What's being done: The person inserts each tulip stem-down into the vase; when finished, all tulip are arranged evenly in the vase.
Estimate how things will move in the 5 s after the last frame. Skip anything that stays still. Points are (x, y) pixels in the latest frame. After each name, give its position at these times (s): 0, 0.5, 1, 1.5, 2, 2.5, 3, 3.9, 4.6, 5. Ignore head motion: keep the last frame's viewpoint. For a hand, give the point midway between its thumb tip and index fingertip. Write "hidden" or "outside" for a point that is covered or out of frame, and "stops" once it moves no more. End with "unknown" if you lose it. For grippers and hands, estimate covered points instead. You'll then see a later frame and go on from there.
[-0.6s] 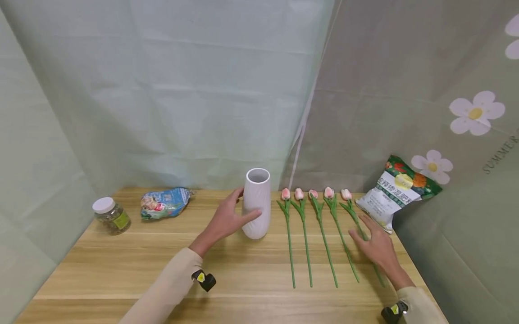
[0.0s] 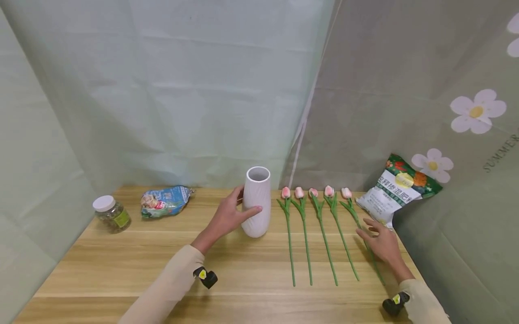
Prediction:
pink tulip with green stem: (358, 221) (358, 221) (357, 221) (357, 221) (361, 221) (367, 213) (369, 200) (371, 180) (366, 167) (361, 162)
right hand: (353, 225) (353, 229) (352, 231) (354, 231) (360, 231) (362, 222) (362, 209) (362, 192) (354, 181) (347, 176)

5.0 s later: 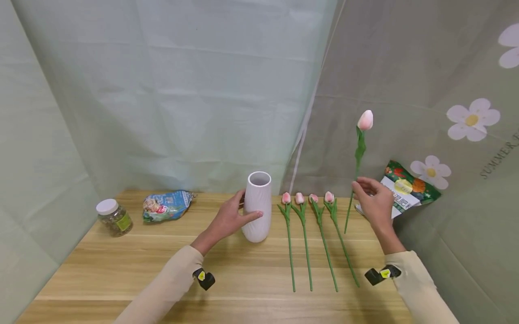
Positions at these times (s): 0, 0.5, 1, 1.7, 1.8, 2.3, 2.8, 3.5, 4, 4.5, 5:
pink tulip with green stem: (358, 167) (351, 161) (346, 156) (351, 146) (352, 145) (355, 137) (347, 129) (325, 137) (312, 146) (299, 154) (284, 161)
right hand: (347, 181) (339, 174) (331, 169) (331, 154) (331, 152) (331, 143) (322, 138) (301, 147) (288, 158) (278, 164) (264, 174)

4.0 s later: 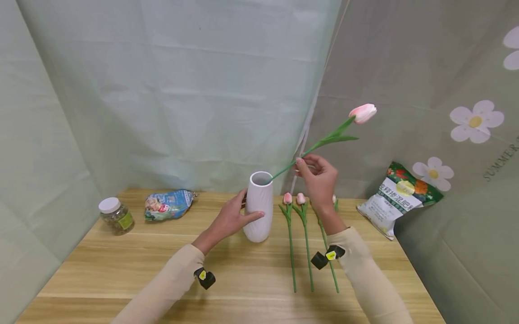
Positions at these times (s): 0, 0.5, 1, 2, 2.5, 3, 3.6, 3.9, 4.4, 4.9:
pink tulip with green stem: (315, 147) (301, 154) (286, 161) (254, 174) stops
right hand: (290, 158) (280, 165) (266, 174) (264, 174) (279, 179) (302, 191) (320, 207) (328, 214) (335, 225) (334, 231)

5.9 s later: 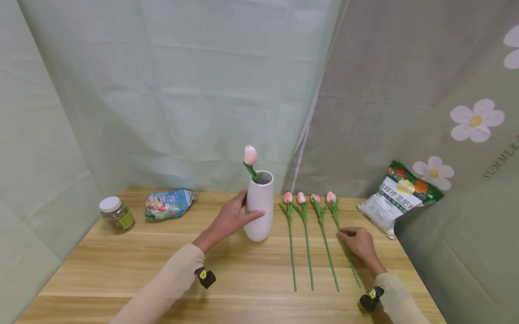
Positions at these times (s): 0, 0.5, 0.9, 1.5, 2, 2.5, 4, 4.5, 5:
pink tulip with green stem: (338, 226) (339, 226) (340, 225) (347, 214) (350, 200) (354, 186) (358, 159) (358, 155) (362, 147)
right hand: (332, 232) (333, 232) (335, 233) (341, 222) (344, 208) (346, 197) (342, 170) (339, 164) (341, 156)

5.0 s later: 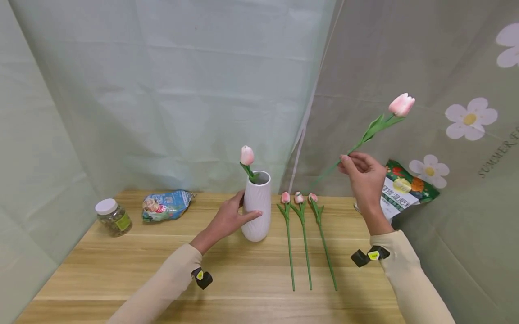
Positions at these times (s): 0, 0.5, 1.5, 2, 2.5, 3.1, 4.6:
pink tulip with green stem: (357, 147) (358, 135) (331, 130) (317, 140) (315, 138) (299, 150) (272, 169)
right hand: (337, 155) (335, 144) (307, 141) (296, 150) (291, 150) (279, 161) (262, 174)

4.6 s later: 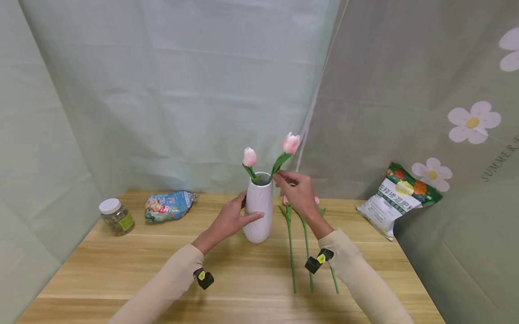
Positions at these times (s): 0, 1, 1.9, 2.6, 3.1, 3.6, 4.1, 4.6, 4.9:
pink tulip with green stem: (274, 171) (261, 181) stops
pink tulip with green stem: (322, 212) (322, 212) (322, 212) (322, 212) (322, 212) (322, 212) (322, 212) (322, 228) (323, 228)
right hand: (265, 176) (273, 178) (304, 198) (315, 220) (317, 230) (316, 233) stops

